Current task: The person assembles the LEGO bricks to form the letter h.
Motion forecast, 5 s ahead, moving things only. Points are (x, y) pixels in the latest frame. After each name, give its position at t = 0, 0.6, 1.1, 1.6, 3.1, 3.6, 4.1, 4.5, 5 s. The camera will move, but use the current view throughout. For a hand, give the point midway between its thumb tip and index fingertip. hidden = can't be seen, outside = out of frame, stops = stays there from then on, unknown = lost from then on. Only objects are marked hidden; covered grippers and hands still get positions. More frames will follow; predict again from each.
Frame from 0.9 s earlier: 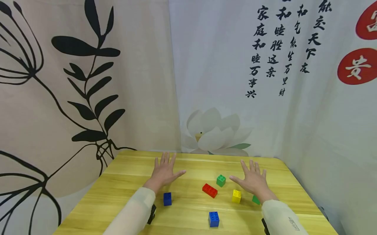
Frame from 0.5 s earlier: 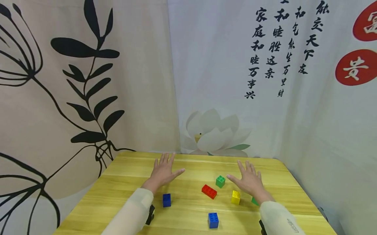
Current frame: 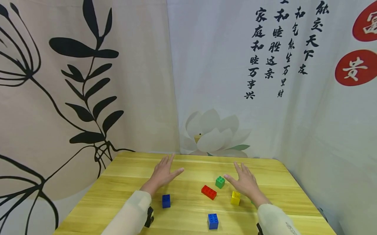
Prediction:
right hand: (227, 168) (224, 168) (221, 170) (217, 176) (212, 200) (212, 208) (212, 216) (212, 218) (208, 214)

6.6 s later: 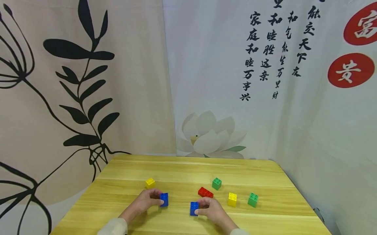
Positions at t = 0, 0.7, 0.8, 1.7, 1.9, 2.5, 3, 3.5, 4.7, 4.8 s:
blue square brick: (164, 200) (179, 191) (180, 190) (190, 195) (191, 197) (193, 200) stops
left hand: (160, 198) (174, 189) (176, 188) (187, 194) (188, 195) (189, 198) stops

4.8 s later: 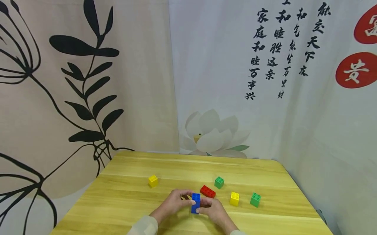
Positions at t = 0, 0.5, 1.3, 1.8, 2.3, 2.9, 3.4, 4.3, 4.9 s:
left hand: (192, 198) (192, 198) (190, 195) (188, 195) (187, 191) (191, 179) (199, 169) (221, 170) (226, 180)
right hand: (192, 206) (192, 205) (191, 201) (193, 202) (200, 197) (213, 185) (226, 179) (247, 176) (256, 184)

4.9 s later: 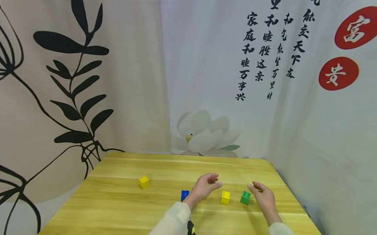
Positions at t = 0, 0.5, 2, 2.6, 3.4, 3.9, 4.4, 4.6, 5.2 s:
yellow square brick: (225, 197) (225, 197) (226, 199) (227, 201) (227, 206) (226, 206) (226, 207) stops
green square brick: (245, 198) (245, 198) (245, 197) (246, 197) (237, 191) (232, 195) (229, 197) stops
left hand: (217, 179) (221, 187) (222, 195) (222, 199) (222, 204) stops
right hand: (246, 182) (247, 189) (243, 195) (243, 195) (234, 188) (229, 192) (225, 195) stops

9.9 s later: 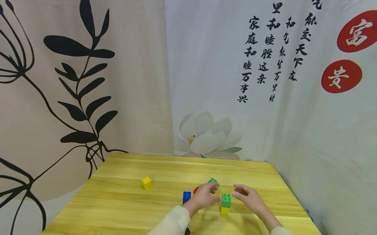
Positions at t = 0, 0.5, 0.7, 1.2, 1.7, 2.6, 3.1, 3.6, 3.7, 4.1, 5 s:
left hand: (218, 191) (213, 175) (210, 171) (202, 167) (195, 166) (185, 176) (182, 186) (182, 191) (182, 191) (183, 192) (184, 194)
right hand: (229, 188) (231, 175) (228, 171) (220, 169) (210, 169) (201, 186) (202, 190) (202, 191) (201, 191) (200, 193) (199, 195)

